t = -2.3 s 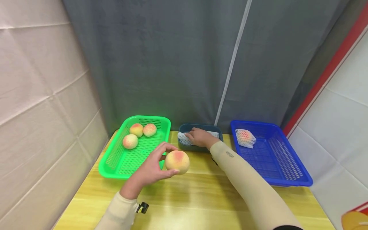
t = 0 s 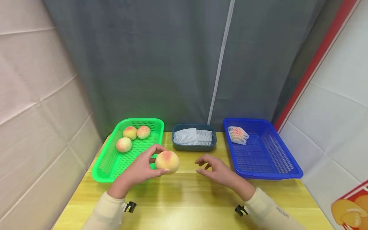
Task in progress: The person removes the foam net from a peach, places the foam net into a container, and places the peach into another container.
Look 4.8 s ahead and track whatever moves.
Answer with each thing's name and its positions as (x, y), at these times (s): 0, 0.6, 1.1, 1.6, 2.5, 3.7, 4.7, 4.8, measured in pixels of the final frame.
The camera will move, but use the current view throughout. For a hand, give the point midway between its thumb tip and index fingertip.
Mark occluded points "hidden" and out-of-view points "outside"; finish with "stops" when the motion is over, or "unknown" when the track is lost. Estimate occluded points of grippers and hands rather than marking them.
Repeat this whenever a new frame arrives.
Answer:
yellow-pink peach: (167, 162) (145, 144) (139, 134) (140, 134) (140, 143) stops
left hand: (167, 163) (143, 144) (138, 133) (139, 134) (140, 141) (149, 136) (192, 178) (193, 178)
right hand: (196, 169) (197, 172) (199, 174) (199, 176) (200, 179) stops

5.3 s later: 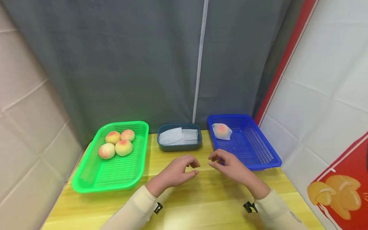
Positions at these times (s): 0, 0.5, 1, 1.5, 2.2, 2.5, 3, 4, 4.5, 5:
yellow-pink peach: (221, 130) (221, 130) (221, 130) (221, 130) (221, 130) (220, 129) (219, 130) (223, 127) (214, 137) (193, 151)
white foam net: (222, 132) (222, 132) (222, 132) (222, 132) (222, 132) (220, 131) (219, 131) (222, 127) (212, 137) (192, 151)
left hand: (199, 171) (219, 166) (238, 160) (239, 162) (238, 164) (238, 165) (238, 165) (234, 162) (191, 153) (169, 155)
right hand: (209, 163) (226, 155) (232, 149) (232, 133) (221, 127) (219, 129) (218, 132) (222, 129) (210, 140) (190, 154)

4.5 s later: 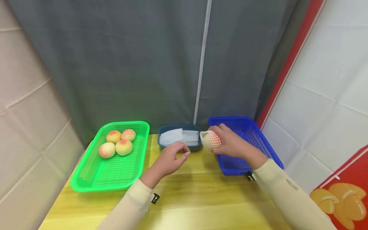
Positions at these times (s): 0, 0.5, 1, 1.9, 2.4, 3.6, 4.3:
yellow-pink peach: (212, 140) (190, 154) (181, 178) (179, 186) (181, 185) (183, 180) (183, 173)
white foam net: (210, 140) (189, 154) (179, 178) (178, 186) (181, 186) (181, 180) (183, 174)
left hand: (189, 155) (167, 156) (164, 159) (168, 166) (168, 172) (167, 173) (174, 174)
right hand: (210, 142) (188, 156) (179, 180) (176, 183) (189, 173) (181, 182) (184, 175)

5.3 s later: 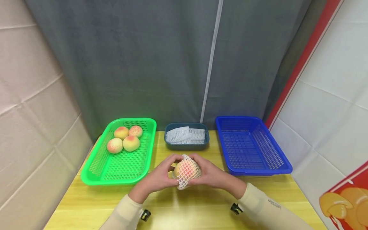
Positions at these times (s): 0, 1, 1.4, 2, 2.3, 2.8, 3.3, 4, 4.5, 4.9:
yellow-pink peach: (186, 171) (175, 166) (172, 165) (168, 166) (166, 165) (166, 166) (164, 164) stops
white foam net: (189, 171) (189, 167) (194, 149) (191, 123) (190, 131) (186, 135) (185, 136) (186, 135) (192, 135) (192, 135)
left hand: (182, 173) (179, 167) (175, 165) (172, 165) (169, 165) (169, 165) (168, 165) stops
right hand: (186, 173) (191, 171) (197, 147) (197, 121) (194, 127) (191, 136) (192, 140) (193, 139) (195, 134) (195, 135)

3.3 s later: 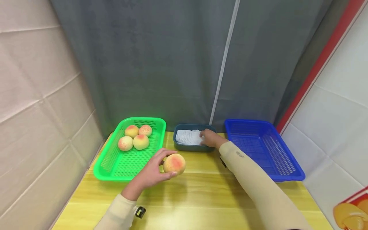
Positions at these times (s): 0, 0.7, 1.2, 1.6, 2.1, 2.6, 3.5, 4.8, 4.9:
yellow-pink peach: (174, 164) (173, 164) (174, 164) (174, 163) (172, 161) (153, 152) (125, 140) (124, 153) (124, 153)
white foam net: (194, 137) (194, 137) (201, 136) (201, 136) (205, 136) stops
left hand: (177, 165) (176, 165) (178, 164) (177, 163) (174, 162) (153, 153) (126, 138) (123, 152) (123, 153)
right hand: (200, 141) (201, 141) (204, 136) (204, 136) (202, 156) (205, 167) (206, 170) (205, 174) (205, 174)

